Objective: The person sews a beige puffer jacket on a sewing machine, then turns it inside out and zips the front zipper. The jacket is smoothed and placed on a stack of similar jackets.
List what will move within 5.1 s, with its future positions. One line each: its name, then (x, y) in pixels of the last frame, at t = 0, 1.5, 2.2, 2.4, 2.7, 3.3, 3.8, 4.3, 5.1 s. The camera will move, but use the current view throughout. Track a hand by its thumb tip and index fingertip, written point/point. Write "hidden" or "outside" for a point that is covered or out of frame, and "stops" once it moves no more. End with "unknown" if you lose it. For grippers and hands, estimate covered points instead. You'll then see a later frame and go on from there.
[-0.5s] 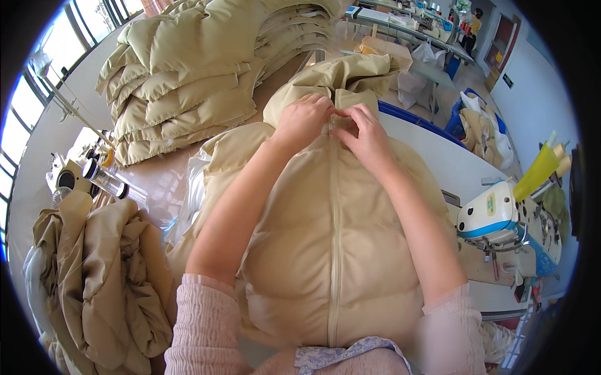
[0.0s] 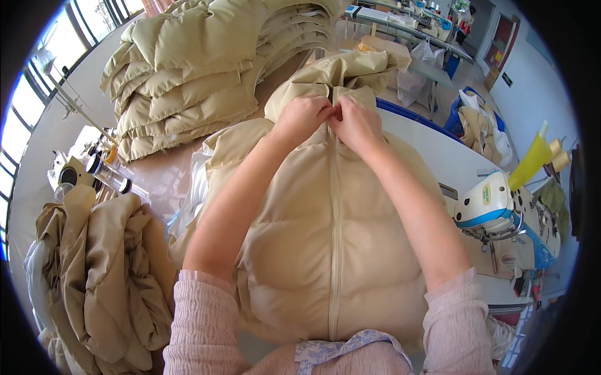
beige zippered puffer jacket: (334, 206) (334, 217) (336, 238) (336, 244) (336, 271) (339, 301) (338, 309) (345, 331) (343, 326)
left hand: (332, 110)/(327, 112) (318, 107)/(317, 100) (312, 100)/(313, 93) (316, 107)/(313, 102) (349, 255)/(304, 258) (353, 195)/(323, 198) (281, 188)/(271, 201) outside (323, 352)/(319, 346)
right hand: (329, 114)/(339, 113) (335, 135)/(341, 135) (334, 330)/(338, 329) (338, 328)/(342, 327) (337, 325)/(341, 326) outside outside outside outside

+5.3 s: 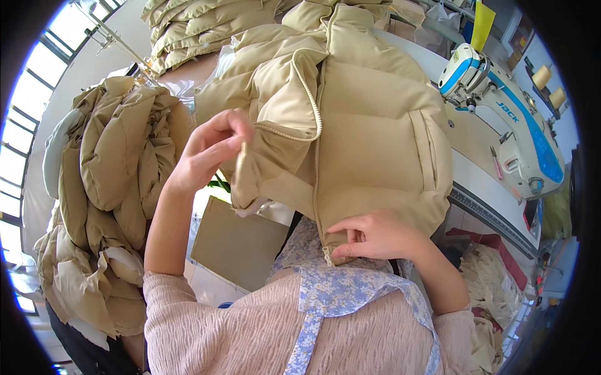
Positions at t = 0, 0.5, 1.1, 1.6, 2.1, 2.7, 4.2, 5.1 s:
beige zippered puffer jacket: (325, 131) (306, 119) (302, 98) (300, 72) (288, 79) (327, 81) hidden hidden
left hand: (236, 142)/(240, 143) (129, 203)/(128, 193) (139, 221)/(130, 207) (149, 208)/(150, 205) (164, 203)/(168, 202) (319, 104)/(306, 90) (258, 14)/(259, 4) outside
right hand: (335, 248)/(338, 238) (319, 113)/(316, 104) (333, 18)/(326, 12) outside outside (338, 141)/(345, 122) (386, 123)/(376, 117) (395, 114)/(385, 111)

